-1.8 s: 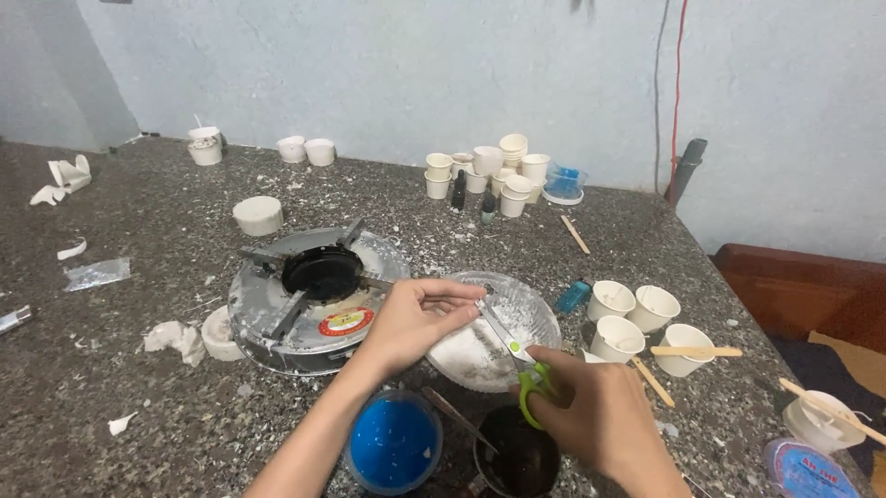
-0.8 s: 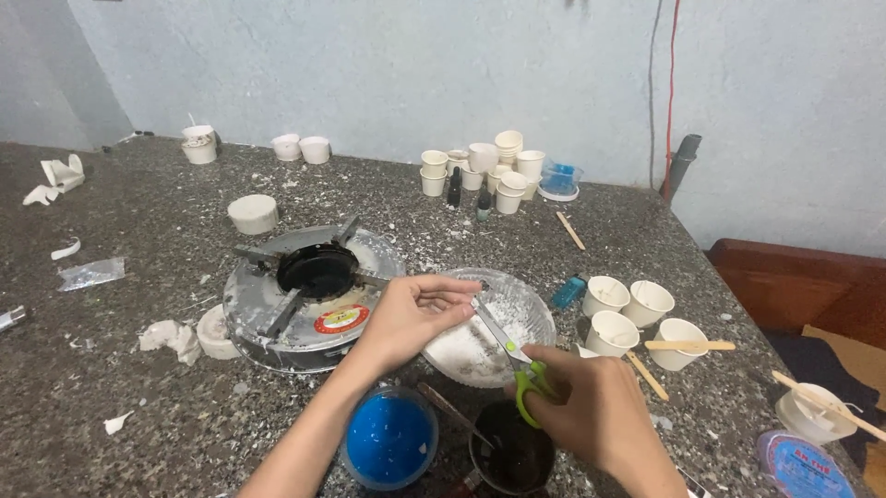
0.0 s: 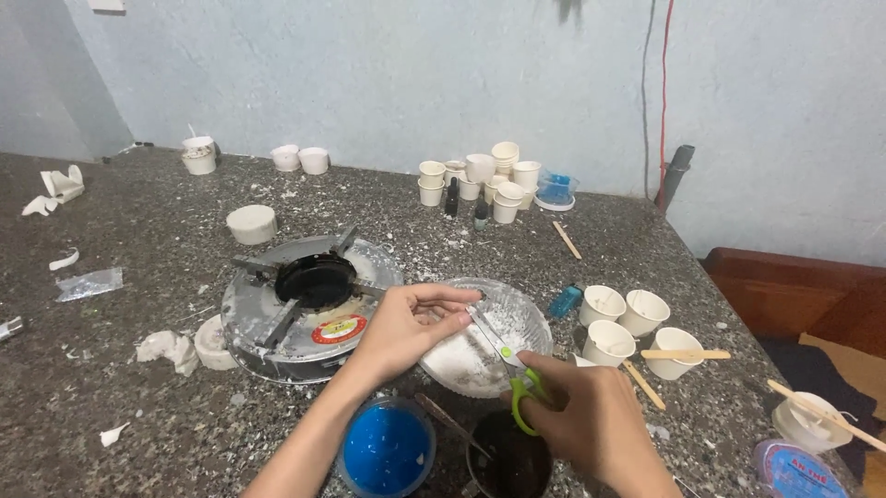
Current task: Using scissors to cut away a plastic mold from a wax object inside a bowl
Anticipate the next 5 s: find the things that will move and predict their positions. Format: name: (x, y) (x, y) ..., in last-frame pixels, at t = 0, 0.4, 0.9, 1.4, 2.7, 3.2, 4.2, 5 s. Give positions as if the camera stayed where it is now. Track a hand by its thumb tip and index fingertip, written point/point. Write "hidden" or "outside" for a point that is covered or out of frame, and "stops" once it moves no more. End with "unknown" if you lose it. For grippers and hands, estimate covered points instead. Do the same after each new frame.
green-handled scissors: (512, 362) (511, 363) (514, 364) (515, 366) (536, 345) (538, 327) (537, 336) (535, 346)
left hand: (471, 319)/(479, 298) (469, 317)/(475, 301) (465, 310)/(469, 298) (464, 303)/(464, 298) (456, 305)/(458, 295) (446, 313)/(448, 279) (487, 372)/(484, 370) (477, 326)/(480, 326)
right hand: (522, 395)/(519, 351) (526, 397)/(520, 351) (525, 398)/(523, 356) (518, 401)/(521, 355) (543, 382)/(539, 341) (559, 350)/(544, 306) (552, 366)/(546, 317) (543, 376)/(541, 328)

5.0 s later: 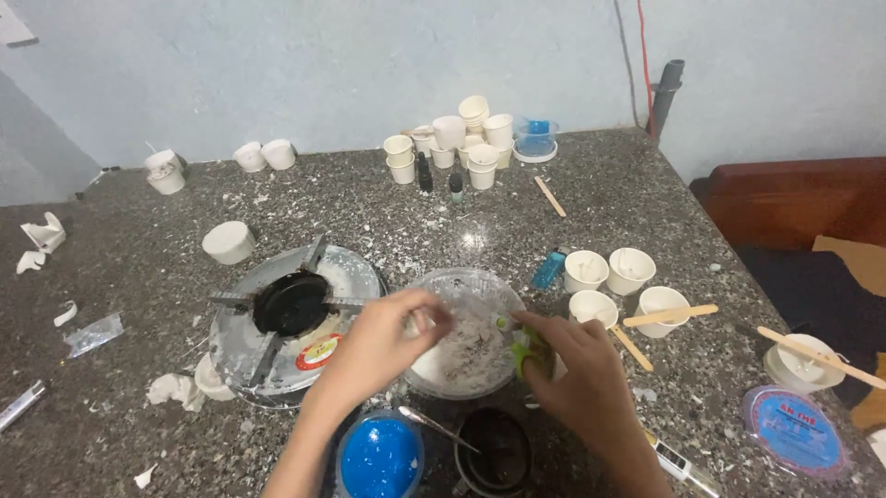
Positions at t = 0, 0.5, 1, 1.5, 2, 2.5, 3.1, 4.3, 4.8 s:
green-handled scissors: (515, 332) (487, 347) (488, 341) (488, 345) (492, 348) (489, 351) (490, 353) (494, 359) (489, 363)
small white wax piece: (443, 318) (422, 315) (420, 315) (425, 315) (423, 309) (427, 313) (421, 309) (439, 315) (437, 319)
left hand: (451, 328)/(455, 324) (425, 321)/(435, 312) (422, 318)/(429, 312) (429, 319)/(435, 310) (422, 312)/(425, 305) (429, 318)/(431, 314) (422, 313)/(429, 305) (441, 336)/(448, 310) (437, 330)/(446, 307)
right hand: (527, 359)/(518, 315) (505, 376)/(490, 338) (506, 365)/(492, 331) (512, 367)/(493, 341) (506, 379)/(494, 349) (501, 379)/(490, 347) (516, 381)/(495, 350) (507, 383)/(500, 358) (497, 390)/(493, 367)

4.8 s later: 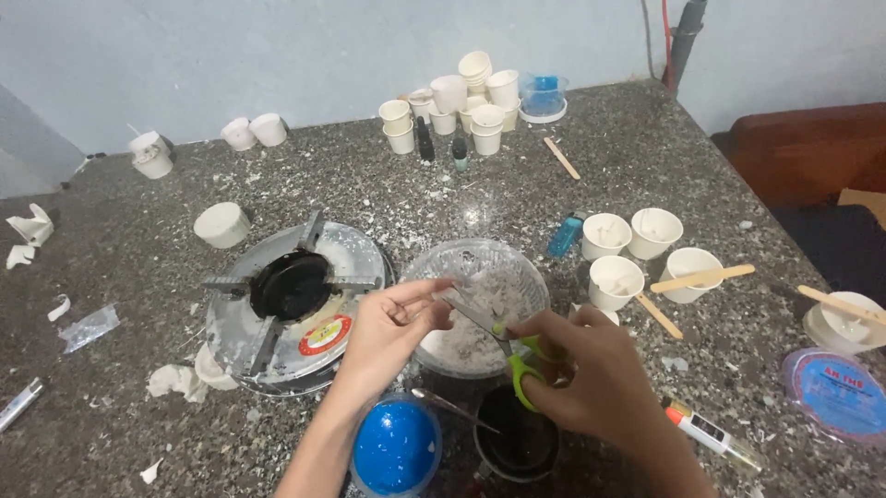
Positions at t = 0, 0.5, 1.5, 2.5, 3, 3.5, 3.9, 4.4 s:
right hand: (517, 367)/(512, 343) (527, 376)/(506, 340) (506, 383)/(505, 345) (514, 388)/(507, 346) (519, 385)/(506, 331) (524, 389)/(508, 329) (523, 381)/(508, 338) (532, 375)/(502, 332)

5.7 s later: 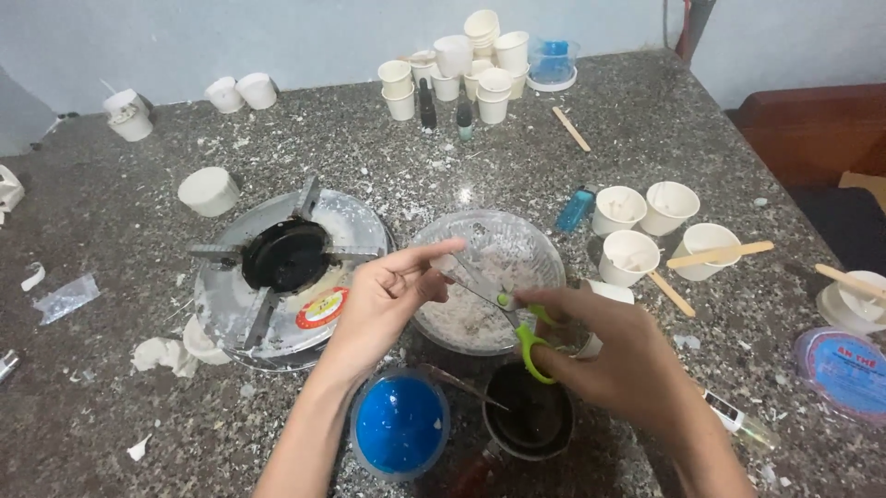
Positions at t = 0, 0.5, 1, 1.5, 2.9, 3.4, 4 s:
green-handled scissors: (511, 308) (515, 313) (515, 314) (516, 317) stops
left hand: (442, 272)/(463, 244) (444, 272)/(462, 258) (439, 272)/(455, 251) (455, 281)/(471, 252) (451, 279)/(469, 267) stops
right hand: (530, 349)/(514, 299) (536, 349)/(515, 305) (539, 350)/(520, 315) (527, 355)/(515, 317) stops

